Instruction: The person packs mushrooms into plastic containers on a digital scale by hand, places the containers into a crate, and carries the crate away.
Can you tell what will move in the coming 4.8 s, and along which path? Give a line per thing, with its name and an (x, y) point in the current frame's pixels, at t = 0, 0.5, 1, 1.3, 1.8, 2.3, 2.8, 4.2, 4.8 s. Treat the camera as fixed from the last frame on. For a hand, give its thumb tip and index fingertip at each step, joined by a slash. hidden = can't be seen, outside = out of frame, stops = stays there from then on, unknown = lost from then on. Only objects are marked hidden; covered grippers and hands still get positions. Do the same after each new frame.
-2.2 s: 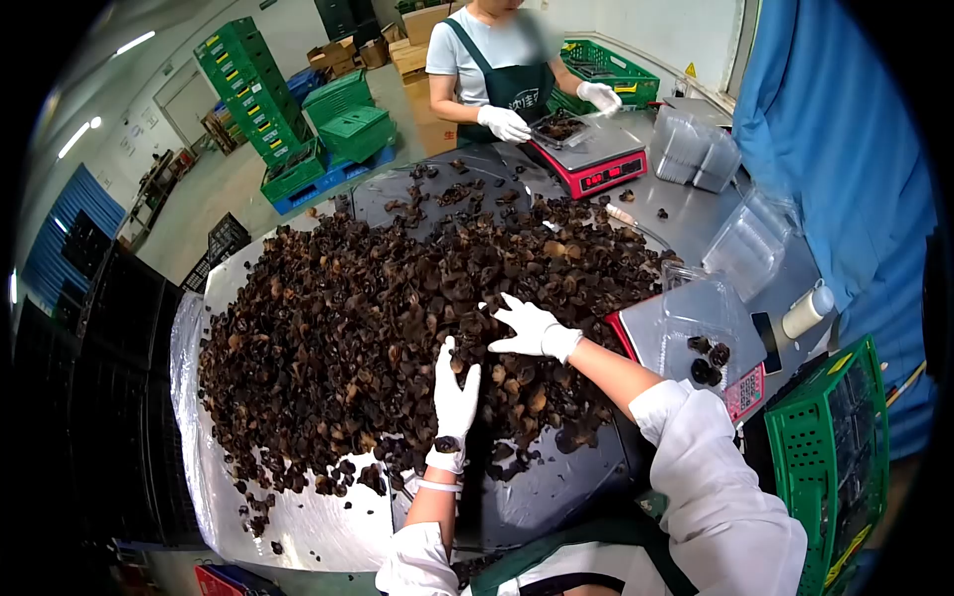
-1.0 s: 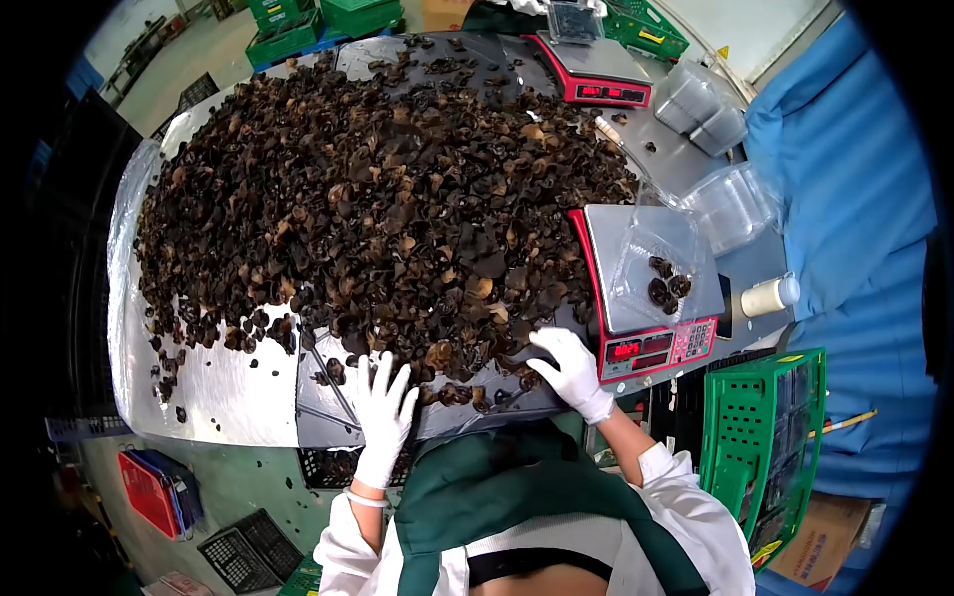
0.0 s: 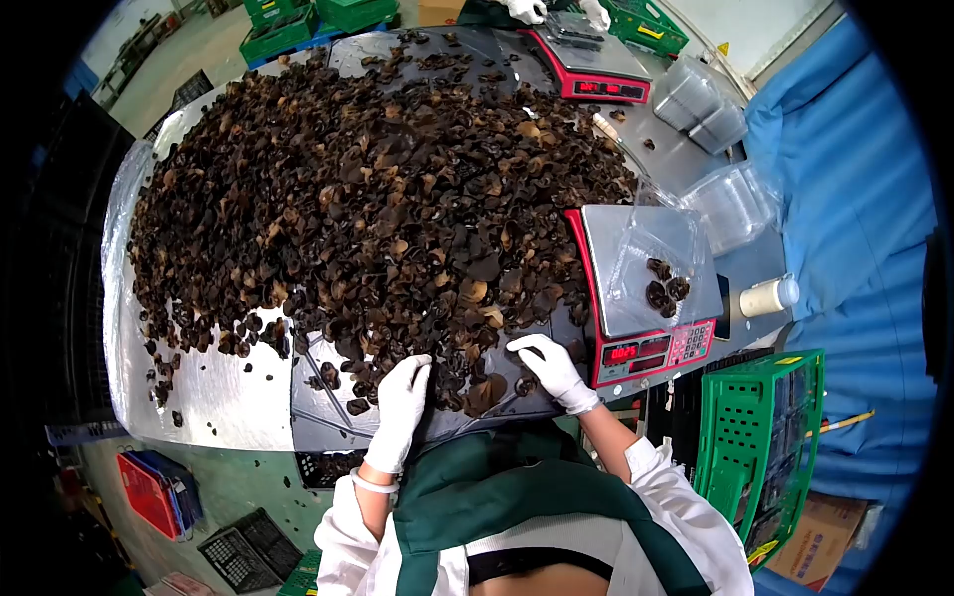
small bunch of dark mushrooms: hidden hidden (513, 370) (646, 282) hidden hidden hidden hidden hidden
handful of dark mushrooms: hidden hidden hidden hidden hidden hidden hidden (551, 368) (531, 387)
handful of dark mushrooms: hidden hidden hidden hidden hidden hidden hidden (391, 401) (456, 417)
left hand: (429, 368)/(428, 361) (453, 364)/(445, 352) (299, 413)/(304, 400) (290, 477)/(283, 469) (447, 410)/(455, 387) (455, 409)/(455, 390) (446, 411)/(456, 384) (376, 391)/(377, 380) (459, 424)/(464, 407)
right hand: (520, 355)/(513, 349) (484, 380)/(479, 364) (519, 349)/(509, 341) (648, 302)/(649, 295) (526, 382)/(528, 362) (483, 344)/(473, 301) (509, 376)/(502, 359) (540, 373)/(540, 359) (527, 393)/(529, 375)

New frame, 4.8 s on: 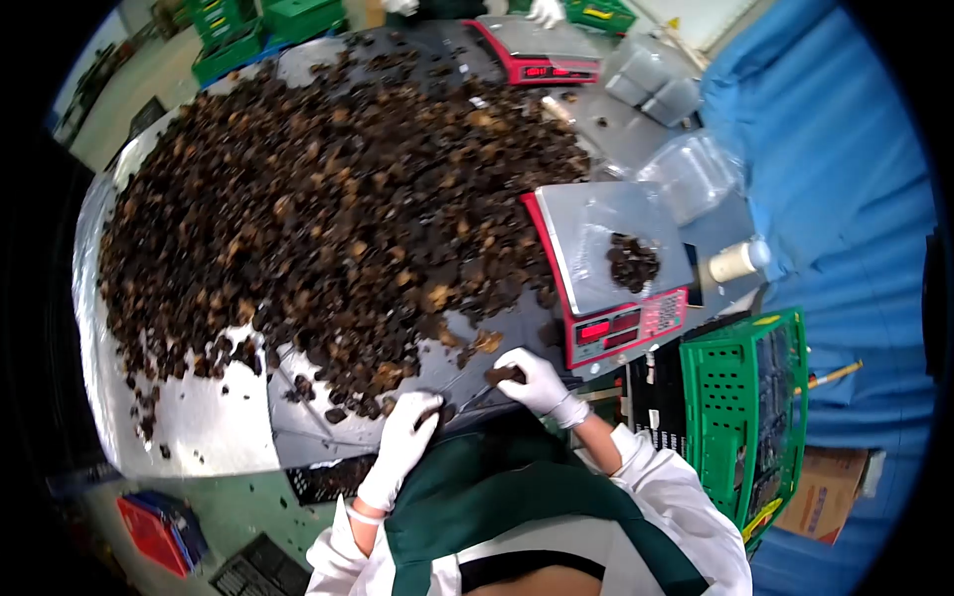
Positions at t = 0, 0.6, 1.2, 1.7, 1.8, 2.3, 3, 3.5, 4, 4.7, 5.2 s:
handful of dark mushrooms: (505, 375) (667, 246) hidden hidden hidden hidden hidden hidden hidden hidden hidden
handful of dark mushrooms: (434, 414) (569, 296) hidden hidden hidden hidden hidden hidden hidden hidden hidden
handful of dark mushrooms: hidden hidden hidden hidden hidden hidden (505, 335) (528, 321) (648, 250) hidden hidden
handful of dark mushrooms: hidden hidden hidden hidden hidden hidden hidden (466, 325) (613, 240) hidden hidden
left hand: (438, 421)/(440, 403) (585, 298)/(584, 281) (490, 373)/(481, 367) (451, 379)/(449, 371) (439, 397)/(437, 389) (344, 429)/(339, 422) (465, 332)/(450, 298) (456, 333)/(459, 302) (610, 257)/(608, 216) (439, 381)/(434, 385) (446, 392)/(438, 390)
right hand: (502, 382)/(501, 364) (658, 248)/(666, 229) (623, 272)/(621, 250) (494, 342)/(473, 323) (504, 355)/(480, 333) (459, 301)/(448, 285) (510, 342)/(495, 320) (537, 329)/(511, 307) (651, 267)/(655, 222) (528, 363)/(529, 344) (504, 345)/(498, 336)

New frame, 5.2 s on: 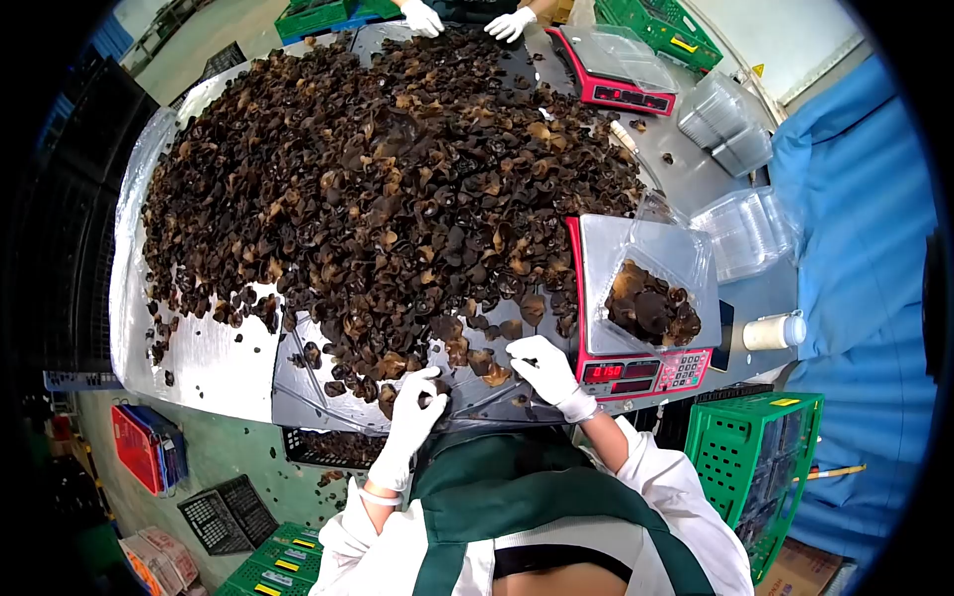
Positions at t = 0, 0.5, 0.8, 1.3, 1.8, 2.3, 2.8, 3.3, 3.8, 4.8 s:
clear plastic clamshell container: (657, 280) (657, 280) (657, 280) (657, 280) (657, 280) (657, 280) (657, 280) (650, 280) (649, 281) (642, 317)
small bunch of dark mushrooms: hidden (519, 347) (533, 323) (509, 355) (656, 328) hidden hidden hidden hidden hidden
tan mushroom piece: (496, 375) (496, 375) (496, 378) (456, 374) (557, 304) (657, 247) (542, 254) hidden hidden hidden
left hand: (443, 395)/(435, 392) (421, 376)/(428, 372) (496, 391)/(493, 372) (436, 372)/(453, 361) (552, 306)/(557, 291) (663, 249)/(657, 235) (556, 267)/(544, 237) (350, 376)/(322, 361) (599, 304)/(596, 286) (601, 343)/(602, 331)
right hand: (512, 364)/(508, 354) (534, 337)/(512, 322) (517, 328)/(518, 319) (510, 336)/(493, 331) (651, 341)/(658, 314) (678, 317)/(687, 283) (734, 304)/(732, 290) (676, 343)/(682, 328) (722, 287)/(719, 269) (685, 365)/(677, 371)

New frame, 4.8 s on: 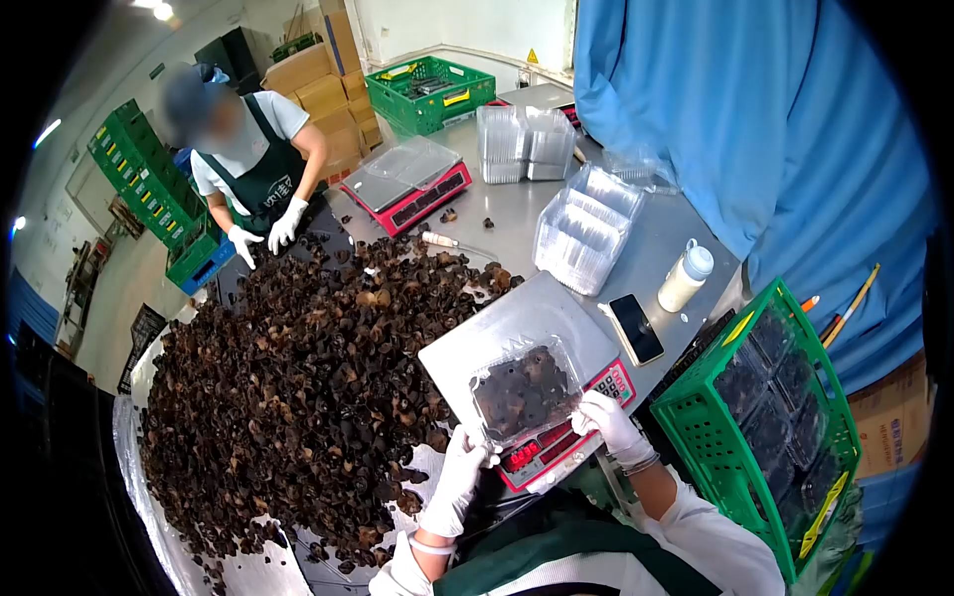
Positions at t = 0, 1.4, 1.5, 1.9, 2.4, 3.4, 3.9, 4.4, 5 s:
clear plastic clamshell container: (523, 390) (825, 461) (807, 469) hidden hidden hidden hidden hidden hidden
clear plastic clamshell container: hidden hidden hidden hidden (582, 236) (512, 361) stops
brown mushroom piece: hidden hidden hidden hidden hidden (339, 552) outside hidden hidden
left hand: (486, 443)/(482, 433) (477, 435)/(478, 423) (478, 435)/(479, 419) (506, 473)/(506, 458) (450, 546)/(445, 536) (328, 552)/(333, 550) outside (373, 548)/(348, 536) (400, 575)/(354, 559)
right hand: (582, 404)/(579, 414) (849, 447)/(859, 440) (839, 446)/(846, 443) (675, 270)/(674, 264) (587, 245)/(599, 240) (433, 497)/(428, 491) (410, 500)/(410, 492) (382, 535)/(352, 513) (417, 498)/(397, 467)

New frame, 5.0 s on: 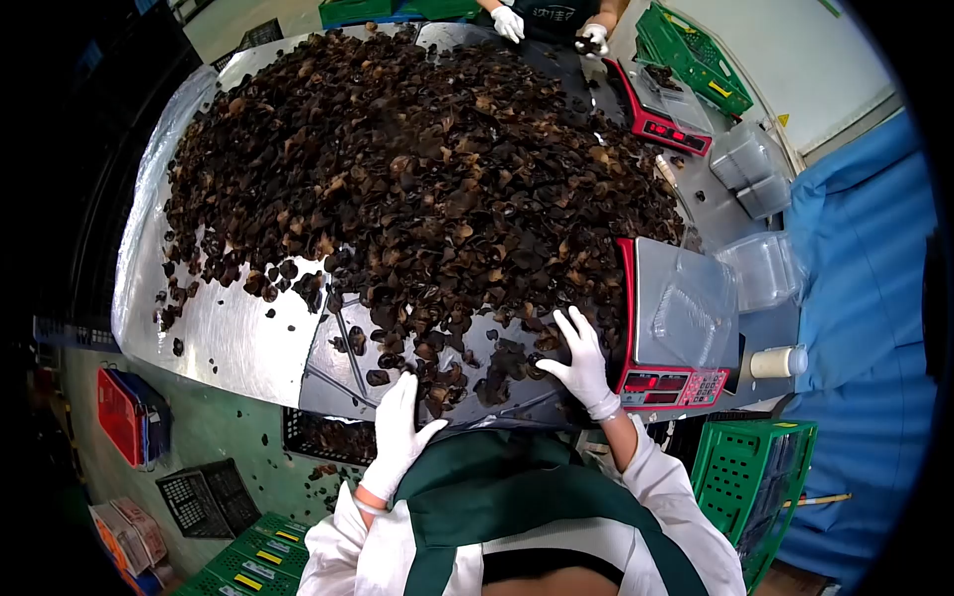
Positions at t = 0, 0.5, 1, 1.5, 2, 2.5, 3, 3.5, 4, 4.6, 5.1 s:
handful of dark mushrooms: hidden hidden (517, 334) (534, 343) (708, 313) (730, 317) (737, 307) (719, 337) hidden hidden hidden
handful of dark mushrooms: hidden hidden (436, 367) (478, 339) (644, 305) (687, 308) (690, 304) hidden hidden hidden hidden
left hand: (443, 424)/(412, 377) (463, 420)/(451, 370) (440, 370)/(444, 354) (436, 316)/(472, 300) (627, 272)/(656, 286) (690, 301)/(685, 287) (684, 308)/(681, 302) (610, 374)/(610, 355) (533, 405)/(532, 391) (391, 438)/(386, 422) (438, 395)/(438, 369)
right hand: (544, 356)/(559, 315) (485, 404)/(488, 343) (516, 344)/(513, 328) (558, 316)/(532, 306) (724, 306)/(707, 288) (739, 308)/(728, 298) (729, 317)/(724, 305) (733, 325)/(732, 321) (698, 322)/(690, 318) (504, 368)/(501, 349) (492, 372)/(486, 367)

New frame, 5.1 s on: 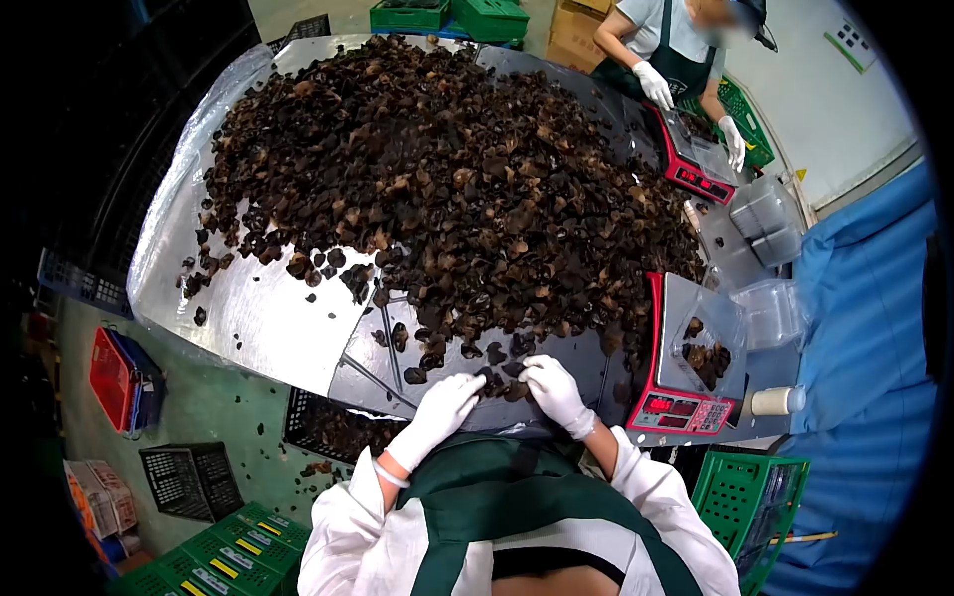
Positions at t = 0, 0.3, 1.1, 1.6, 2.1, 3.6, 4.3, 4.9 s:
handful of dark mushrooms: hidden hidden hidden (563, 348) (550, 357) (565, 373) (749, 354) hidden
small bunch of dark mushrooms: hidden hidden (450, 346) (438, 365) (450, 381) (496, 357) (721, 322) hidden
left hand: (474, 398)/(478, 373) (478, 343)/(462, 319) (445, 347)/(453, 338) (421, 356)/(432, 341) (454, 392)/(460, 368) (498, 365)/(505, 340) (714, 321)/(717, 311) (664, 310)/(655, 313)
right hand: (529, 381)/(524, 376) (512, 332)/(510, 303) (510, 341)/(508, 331) (575, 329)/(554, 328) (546, 360)/(541, 345) (575, 352)/(556, 346) (751, 349)/(749, 345) (763, 359)/(758, 353)

